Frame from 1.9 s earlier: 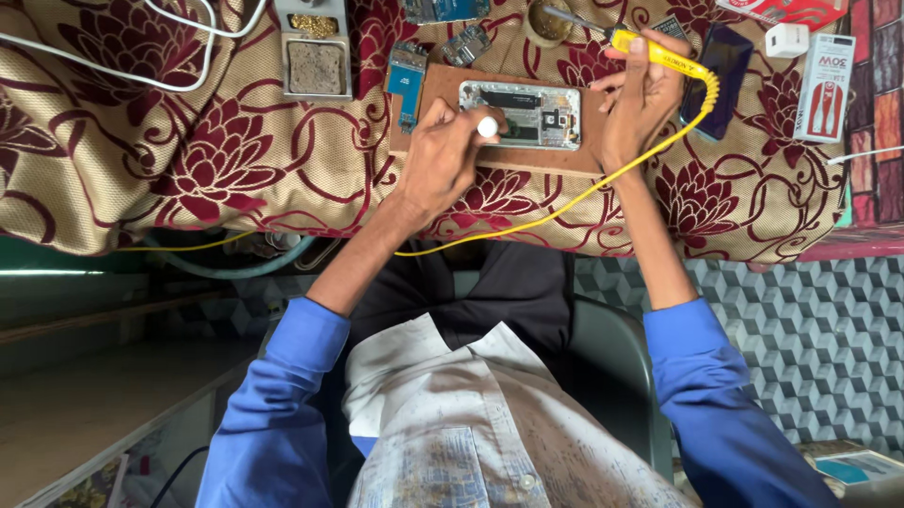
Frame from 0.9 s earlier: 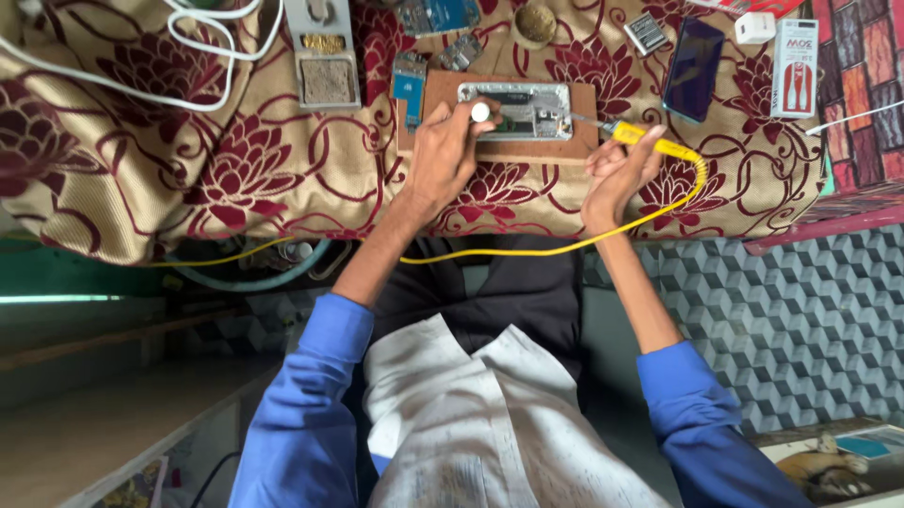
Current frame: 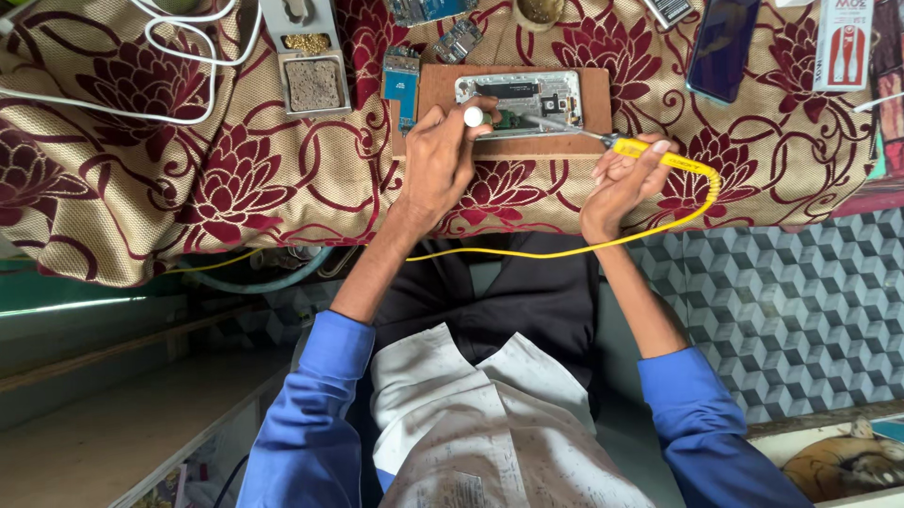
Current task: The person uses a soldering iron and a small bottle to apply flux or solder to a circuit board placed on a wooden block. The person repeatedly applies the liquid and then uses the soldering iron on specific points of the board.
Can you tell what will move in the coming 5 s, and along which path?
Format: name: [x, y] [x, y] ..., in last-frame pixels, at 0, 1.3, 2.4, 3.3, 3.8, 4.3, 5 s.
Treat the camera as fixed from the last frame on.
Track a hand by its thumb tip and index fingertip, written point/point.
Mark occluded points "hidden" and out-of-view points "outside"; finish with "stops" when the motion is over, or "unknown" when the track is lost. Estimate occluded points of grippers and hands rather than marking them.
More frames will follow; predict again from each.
right hand: [668, 148]/[644, 142] [662, 142]/[642, 141] [659, 146]/[640, 142] [641, 152]/[631, 137] [643, 159]/[631, 144] [653, 156]/[636, 143] [657, 153]/[637, 147]

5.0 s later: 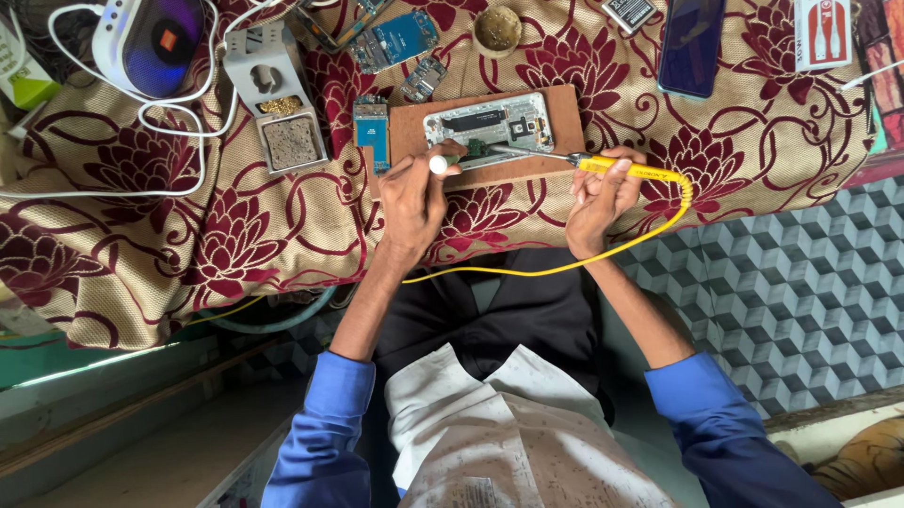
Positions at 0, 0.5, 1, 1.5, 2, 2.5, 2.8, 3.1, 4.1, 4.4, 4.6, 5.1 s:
right hand: [629, 162]/[610, 157] [614, 163]/[599, 152] [614, 164]/[600, 152] [626, 163]/[606, 156] [628, 161]/[608, 159] [626, 162]/[606, 161] [626, 160]/[607, 161] [627, 161]/[608, 160] [607, 169]/[592, 159] stops

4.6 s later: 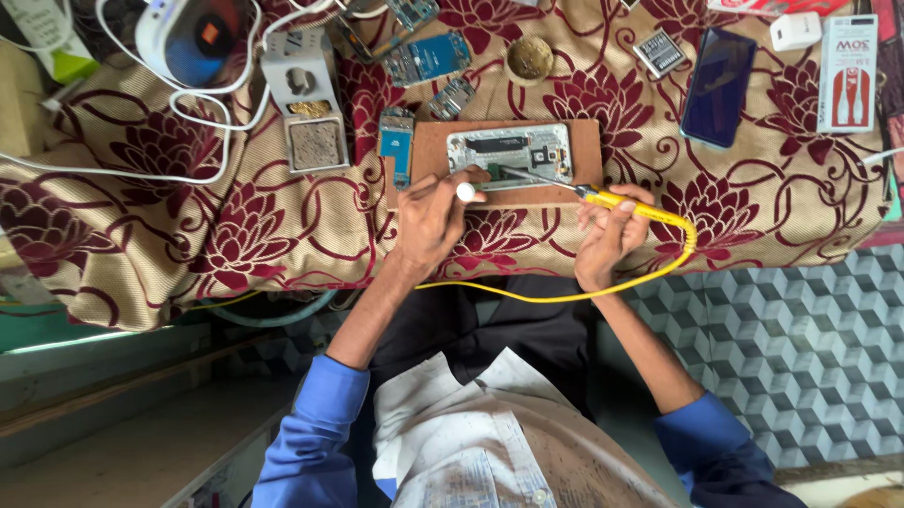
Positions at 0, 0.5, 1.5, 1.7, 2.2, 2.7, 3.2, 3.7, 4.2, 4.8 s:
yellow soldering iron: [602, 198] [600, 199] [596, 201] [609, 195] [603, 198] [613, 202] [614, 201] [620, 200] [617, 200] [603, 198]
right hand: [631, 202]/[620, 191] [631, 204]/[614, 192] [625, 211]/[610, 193] [641, 201]/[625, 188] [634, 200]/[618, 191] [653, 199]/[630, 195] [653, 201]/[629, 196] [655, 201]/[633, 194] [653, 199]/[630, 194] [630, 201]/[618, 191]

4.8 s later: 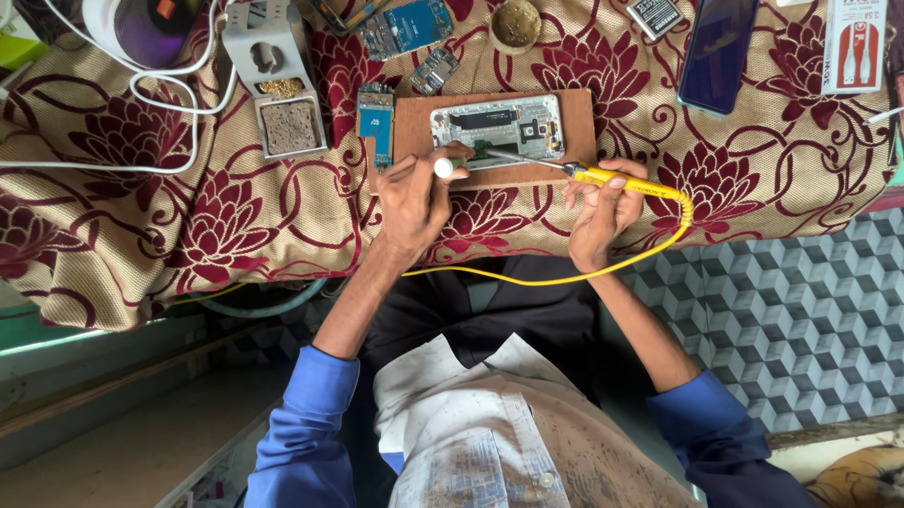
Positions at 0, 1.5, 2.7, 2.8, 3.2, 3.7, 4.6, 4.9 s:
yellow soldering iron: [592, 175] [623, 164] [584, 163] [583, 163] [584, 165] [568, 161] [533, 118] [531, 102]
right hand: [619, 178]/[608, 167] [650, 184]/[646, 155] [624, 164]/[606, 153] [619, 166]/[604, 154] [624, 164]/[607, 153] [599, 154]/[588, 150] [540, 87]/[555, 115] [531, 65]/[560, 81]

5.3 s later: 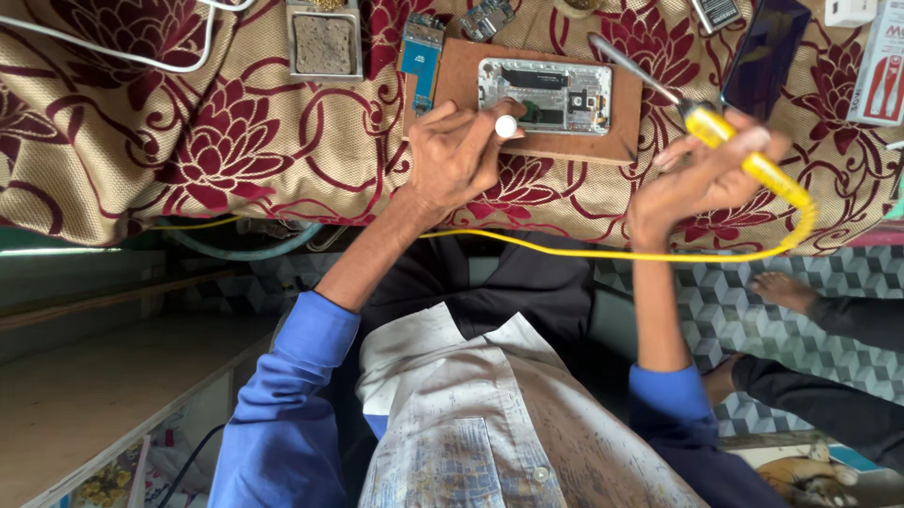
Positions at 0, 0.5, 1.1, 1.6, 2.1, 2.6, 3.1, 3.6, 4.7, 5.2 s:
yellow soldering iron: [705, 124] [655, 139] [642, 156] [634, 155] [635, 155] [629, 156] [630, 157] [631, 155] [643, 156] [644, 158]
green screwdriver with white cap: [506, 126] [491, 138] [481, 143] [479, 138] [478, 142] [483, 146] [485, 146] [483, 149] [478, 145] [472, 142]
left hand: [499, 127]/[510, 112] [495, 133]/[508, 114] [491, 138]/[512, 112] [500, 136]/[508, 132] [496, 135]/[513, 121] [493, 140]/[512, 118] [491, 141]/[512, 116] [492, 143]/[505, 124] [492, 138]/[511, 116] [491, 133]/[508, 115]
right hand: [755, 146]/[721, 129] [702, 144]/[668, 137] [682, 154]/[657, 150] [675, 153]/[652, 149] [670, 158]/[648, 148] [667, 156]/[644, 149] [660, 157]/[642, 148] [665, 161]/[648, 151] [692, 162]/[665, 151] [691, 156]/[662, 150]

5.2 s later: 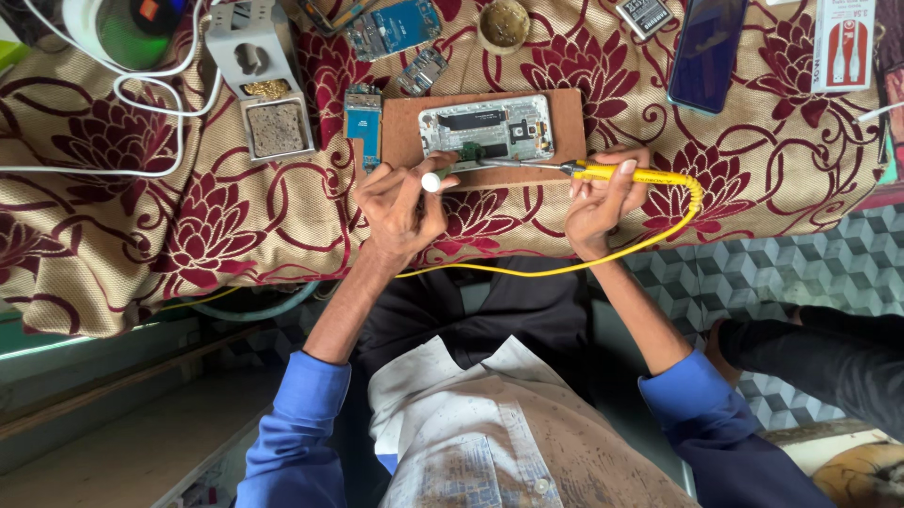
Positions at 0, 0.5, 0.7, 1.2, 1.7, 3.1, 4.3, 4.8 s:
yellow soldering iron: [592, 171] [591, 171] [587, 172] [601, 161] [600, 167] [604, 162] [597, 148] [589, 145]
green screwdriver with white cap: [431, 182] [427, 181] [399, 173] [362, 168] [329, 163] stops
left hand: [429, 177]/[438, 159] [427, 185]/[432, 167] [394, 180]/[405, 166] [290, 193]/[313, 161] outside outside outside [291, 180]/[239, 170]
right hand: [635, 162]/[609, 159] [626, 169]/[626, 148] [621, 168]/[611, 153] [643, 162]/[618, 149] [642, 173]/[620, 157] [646, 170]/[626, 154] [632, 162]/[609, 136] [622, 156]/[602, 134]

